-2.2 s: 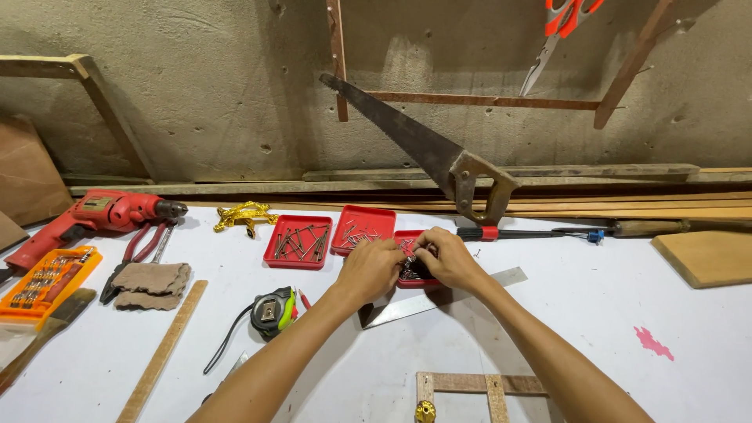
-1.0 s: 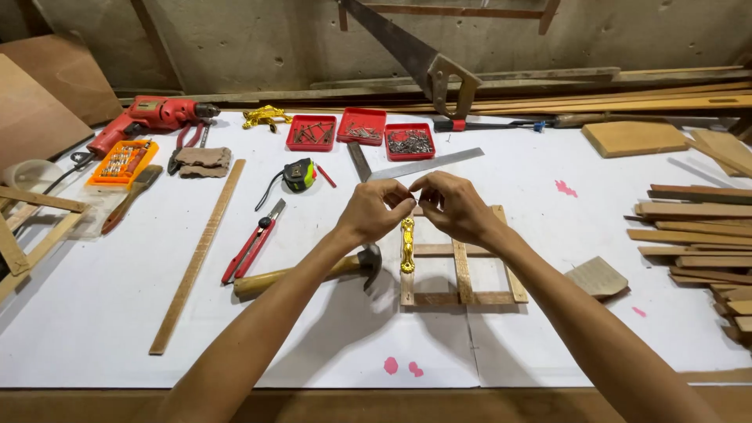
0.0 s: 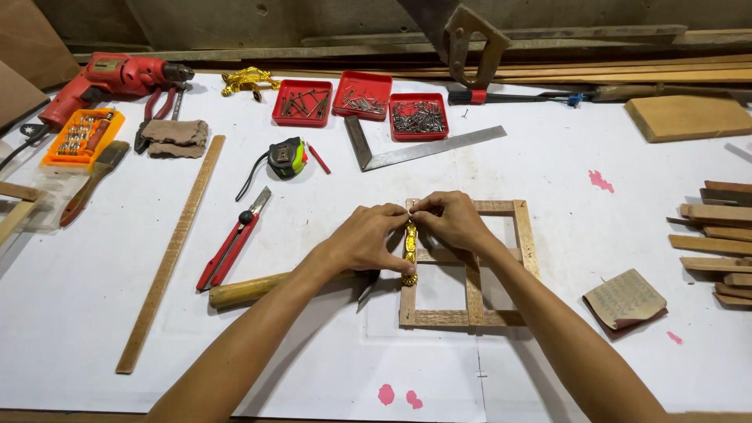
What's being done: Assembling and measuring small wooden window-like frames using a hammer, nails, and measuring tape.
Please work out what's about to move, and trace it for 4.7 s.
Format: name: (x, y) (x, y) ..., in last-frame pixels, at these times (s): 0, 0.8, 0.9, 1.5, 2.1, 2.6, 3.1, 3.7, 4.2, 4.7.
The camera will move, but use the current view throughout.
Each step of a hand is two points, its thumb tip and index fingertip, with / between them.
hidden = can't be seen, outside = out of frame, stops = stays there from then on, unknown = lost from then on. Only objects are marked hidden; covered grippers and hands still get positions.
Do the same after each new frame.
claw hammer with wooden handle: (282, 284) (282, 284) (302, 279) (334, 227) (337, 226) (329, 224) (333, 215) (335, 209) (346, 195) (338, 222)
left hand: (411, 277)/(406, 219) (357, 291)/(354, 243) (349, 287)/(345, 256) (375, 202)/(373, 210) (379, 209)/(383, 207) (372, 208)/(372, 212) (375, 197)/(376, 202) (385, 197)/(384, 199) (376, 182)/(378, 189) (377, 206)/(379, 206)
right hand: (416, 218)/(414, 213) (418, 219)/(416, 216) (418, 219)/(416, 216) (417, 218)/(417, 215) (418, 219)/(417, 215) (413, 229)/(415, 214) (408, 259)/(415, 218) stops

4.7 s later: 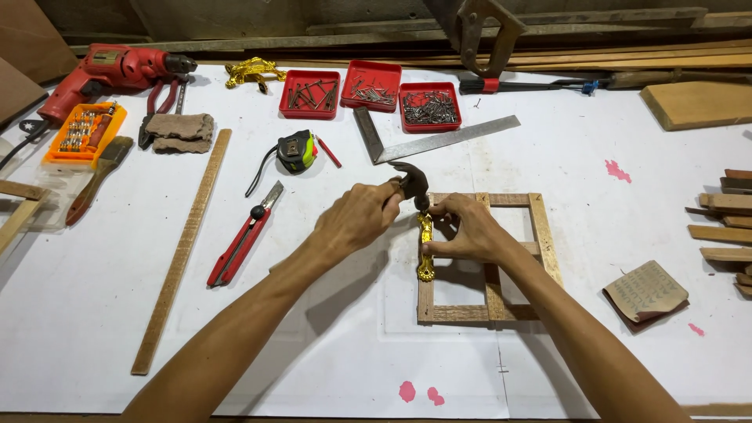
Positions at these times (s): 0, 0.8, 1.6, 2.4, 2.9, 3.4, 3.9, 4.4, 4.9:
small wooden window frame with gold handle: (490, 251) (490, 251) (490, 251) (490, 251) (487, 248) (492, 247) (492, 236) (475, 229) (397, 221)
claw hammer with wooden handle: (358, 216) (358, 214) (359, 223) (321, 232) stops
left hand: (396, 199)/(397, 199) (400, 207)/(396, 189) (405, 214)/(399, 200) (431, 233)/(418, 245) (433, 232)/(423, 244) (439, 238)/(430, 240) (438, 231)/(432, 226) (416, 228)/(411, 216) (314, 241)/(318, 229)
right hand: (425, 252)/(436, 220) (425, 250)/(432, 217) (426, 251)/(437, 216) (446, 222)/(446, 206) (456, 258)/(466, 239) (494, 239)/(502, 227) (544, 237)/(553, 236) (536, 229)/(533, 225) (462, 209)/(461, 196)

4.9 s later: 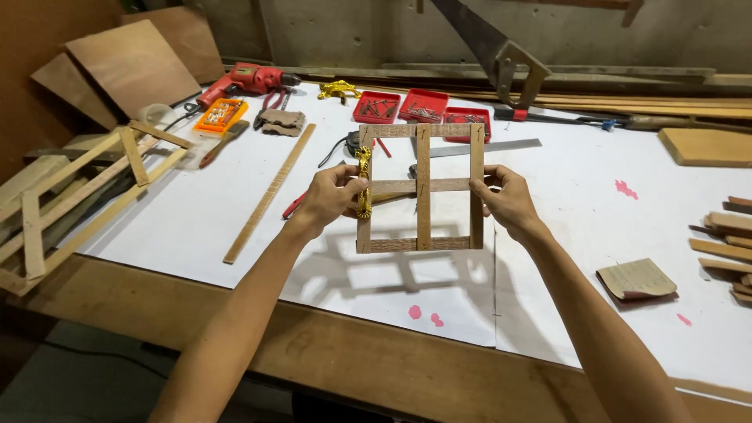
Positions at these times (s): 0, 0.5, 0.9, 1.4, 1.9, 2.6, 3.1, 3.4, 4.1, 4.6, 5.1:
small wooden window frame with gold handle: (423, 186) (366, 173) (296, 183) (198, 205) (159, 181) (135, 166) (138, 174) (139, 174) (144, 173) (147, 179) (147, 179)
left hand: (365, 179)/(368, 178) (296, 180)/(299, 172) (218, 203)/(224, 192) (107, 246)/(107, 230) (77, 219)/(73, 210) (83, 197)/(79, 200) (87, 203)/(86, 210) (85, 199)/(84, 205) (85, 196)/(76, 217) (97, 214)/(92, 242) (199, 216)/(195, 221)
right hand: (472, 182)/(474, 177) (422, 171)/(421, 154) (351, 171)/(349, 158) (243, 194)/(248, 156) (207, 171)/(195, 129) (167, 146)/(150, 128) (166, 149)/(152, 134) (166, 154)/(154, 135) (164, 147)/(155, 131) (180, 166)/(183, 165) (283, 197)/(284, 186)

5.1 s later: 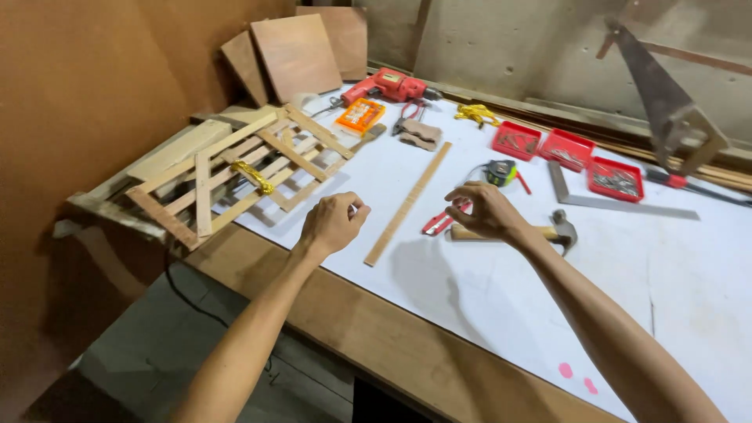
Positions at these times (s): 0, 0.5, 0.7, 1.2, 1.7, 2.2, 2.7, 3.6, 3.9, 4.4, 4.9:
left hand: (367, 210)/(359, 212) (506, 241)/(497, 233) (577, 268)/(573, 253) outside outside outside outside outside outside outside outside
right hand: (450, 212)/(450, 201) (561, 262)/(566, 249) (630, 297)/(632, 277) outside outside outside outside outside outside outside outside

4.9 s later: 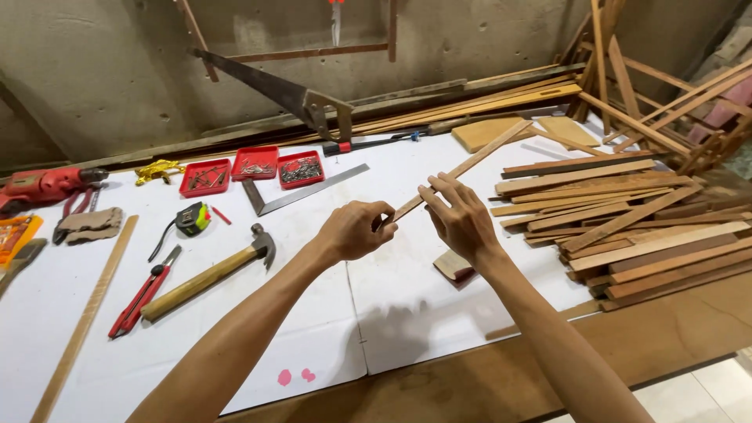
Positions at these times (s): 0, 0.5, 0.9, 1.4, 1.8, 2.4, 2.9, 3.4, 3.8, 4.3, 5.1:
thin wooden strip: (456, 172) (351, 228) (340, 253) (340, 262) (357, 273) (358, 274) (359, 281) (362, 275) stops
black and green tape measure: (193, 219) (193, 219) (193, 219) (193, 219) (193, 219) (193, 219) (193, 219) (193, 219) (193, 219) (193, 219) (166, 214)
left hand: (393, 227)/(390, 223) (321, 261)/(321, 253) (308, 290)/(304, 275) (310, 287)/(312, 266) (330, 291)/(327, 269) (345, 300)/(338, 281) (356, 329)/(343, 280) (328, 310)/(323, 283) (225, 308)/(206, 318) (147, 276)/(131, 280) (165, 229)/(149, 198)
right hand: (428, 206)/(423, 188) (334, 221)/(354, 191) (310, 239)/(328, 213) (314, 252)/(323, 228) (333, 264)/(341, 242) (345, 272)/(349, 252) (349, 293)/(349, 263) (339, 290)/(339, 268) (253, 290)/(249, 277) (184, 257)/(175, 245) (171, 214)/(159, 195)

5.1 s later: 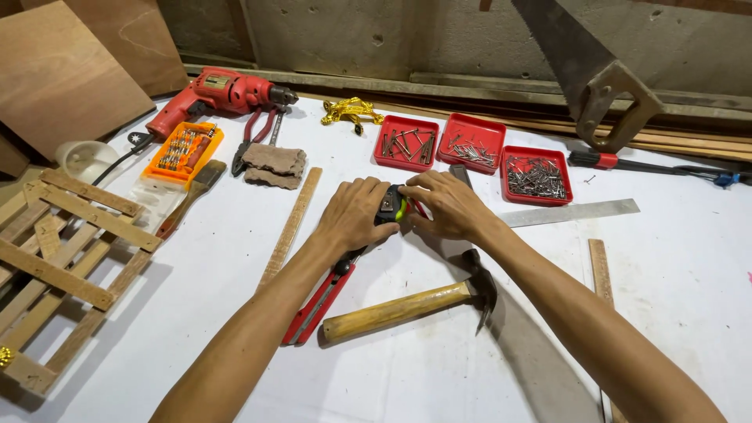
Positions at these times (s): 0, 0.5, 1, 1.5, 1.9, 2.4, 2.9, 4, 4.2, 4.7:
thin wooden strip: (607, 329) (607, 329) (607, 329) (607, 329) (607, 329) (607, 329) (600, 367) (638, 307) (645, 316) (652, 324)
black and green tape measure: (389, 204) (435, 253) (602, 360) (662, 416) outside (551, 383) (534, 359) (508, 345) (516, 343) (619, 345)
left hand: (395, 234)/(386, 187) (442, 292)/(436, 237) outside/(622, 358) outside outside (603, 421)/(585, 400) (569, 380)/(553, 368) (535, 360)/(522, 361) (544, 357)/(531, 352) (678, 371)/(641, 363)
right hand: (410, 220)/(401, 189) (471, 275)/(452, 234) (658, 410)/(640, 360) outside outside (646, 410)/(649, 401) (639, 367)/(659, 356) (639, 339)/(639, 325) (658, 349)/(645, 330) (726, 373)/(716, 363)

